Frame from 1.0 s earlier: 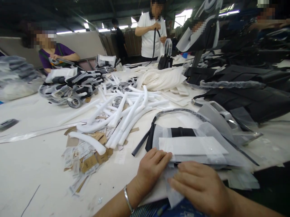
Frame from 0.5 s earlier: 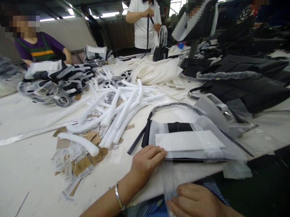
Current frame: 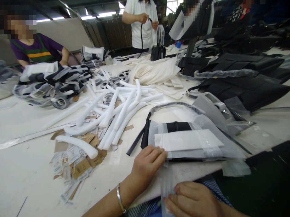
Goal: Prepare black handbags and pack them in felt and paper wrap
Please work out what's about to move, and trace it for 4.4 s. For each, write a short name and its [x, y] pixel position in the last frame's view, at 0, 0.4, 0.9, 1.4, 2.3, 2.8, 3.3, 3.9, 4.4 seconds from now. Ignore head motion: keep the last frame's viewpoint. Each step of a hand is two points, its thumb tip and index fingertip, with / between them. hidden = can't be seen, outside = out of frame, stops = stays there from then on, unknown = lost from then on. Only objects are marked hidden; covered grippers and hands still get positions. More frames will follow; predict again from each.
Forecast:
translucent wrapping strip: [168, 182] [164, 153] [162, 141] [163, 135] [162, 137] [162, 138] [162, 138] [158, 139] [160, 137]
left hand: [162, 157]/[167, 154] [160, 156]/[163, 158] [162, 163]/[169, 152] [164, 163]/[168, 149] [159, 159]/[167, 150] unknown

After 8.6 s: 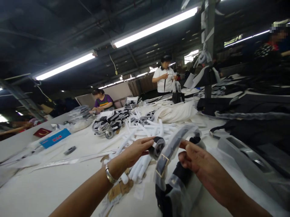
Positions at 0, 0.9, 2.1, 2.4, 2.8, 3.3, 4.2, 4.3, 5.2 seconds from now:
black handbag in translucent wrap: [181, 181] [190, 186] [173, 149] [173, 146] [173, 146] [176, 146] [178, 157] [176, 156] [180, 163]
small paper strip: hidden hidden hidden hidden hidden hidden [197, 203] [196, 208] [188, 168]
right hand: [185, 144]/[174, 143] [184, 145]/[181, 147] [146, 166]/[147, 164] [149, 164]/[150, 161] [150, 162]/[151, 157] [156, 182]/[158, 179] [215, 216]/[211, 214] [212, 216]/[210, 214] [175, 137]/[174, 144]

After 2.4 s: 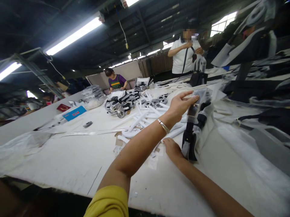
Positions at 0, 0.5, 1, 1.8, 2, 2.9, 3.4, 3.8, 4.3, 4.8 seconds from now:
black handbag in translucent wrap: [196, 130] [197, 130] [200, 131] [209, 142] [207, 140] [217, 150] [210, 152] [212, 152] [219, 152] [219, 153]
small paper strip: hidden hidden hidden [211, 183] [210, 187] [216, 155] [221, 125] [218, 121] [205, 120] [204, 119]
left hand: [199, 96]/[196, 92] [206, 96]/[200, 92] [200, 97]/[197, 92] [204, 108]/[194, 101] [200, 108]/[191, 103] [220, 115]/[209, 106] [214, 117]/[206, 103] [214, 114]/[180, 99] [212, 122]/[207, 115] [200, 122]/[204, 117]
right hand: [161, 144]/[162, 141] [162, 142]/[163, 138] [169, 160]/[170, 158] [229, 197]/[225, 194] [227, 197]/[225, 195] [214, 119]/[207, 128] [214, 111]/[203, 118] [225, 116]/[214, 119] [213, 118]/[203, 127] [209, 120]/[203, 130]

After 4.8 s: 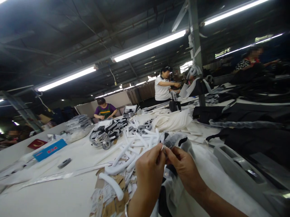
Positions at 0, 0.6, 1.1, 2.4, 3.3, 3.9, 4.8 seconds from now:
small paper strip: [163, 148] [166, 149] [162, 150] [163, 152] [171, 157] [165, 155] [180, 159]
left hand: [160, 151]/[163, 146] [164, 156]/[163, 143] [169, 152]/[162, 146] [168, 151]/[161, 147] [171, 163]/[165, 154] [167, 155]/[160, 147] [151, 181]/[150, 172]
right hand: [165, 149]/[165, 157] [168, 148]/[163, 153] [173, 152]/[168, 156] outside [172, 159]/[178, 171] [182, 160]/[180, 153] [177, 156]/[184, 138]

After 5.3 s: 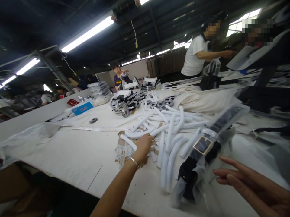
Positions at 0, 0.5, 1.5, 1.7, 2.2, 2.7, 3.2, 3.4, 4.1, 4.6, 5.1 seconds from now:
black handbag in translucent wrap: [204, 160] [204, 160] [204, 160] [204, 160] [204, 160] [204, 160] [204, 160] [204, 160] [206, 164] [203, 166] [202, 162]
brown and white hang tags on string: hidden hidden [259, 165] [261, 163] outside outside outside outside [243, 198] [218, 179] [221, 185]
left hand: [156, 141]/[154, 138] [148, 118]/[147, 119] [233, 108]/[216, 118] [248, 111]/[230, 120] [260, 116]/[238, 125] [284, 118]/[271, 125] outside outside [189, 160]/[187, 161] [205, 167]/[197, 166] [184, 154]/[178, 158]

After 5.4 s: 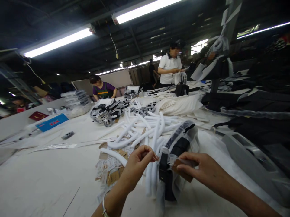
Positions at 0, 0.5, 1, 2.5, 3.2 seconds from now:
brown and white hang tags on string: [184, 170] [180, 163] [173, 160] [183, 168] [181, 169]
left hand: [156, 151]/[156, 156] [157, 160]/[160, 157] [176, 170]/[177, 164] [172, 175]/[169, 147] [176, 172]/[180, 168]
right hand: [177, 166]/[179, 170] [181, 161]/[183, 158] [175, 162]/[166, 137] [189, 157]/[175, 148] [192, 160]/[185, 152]

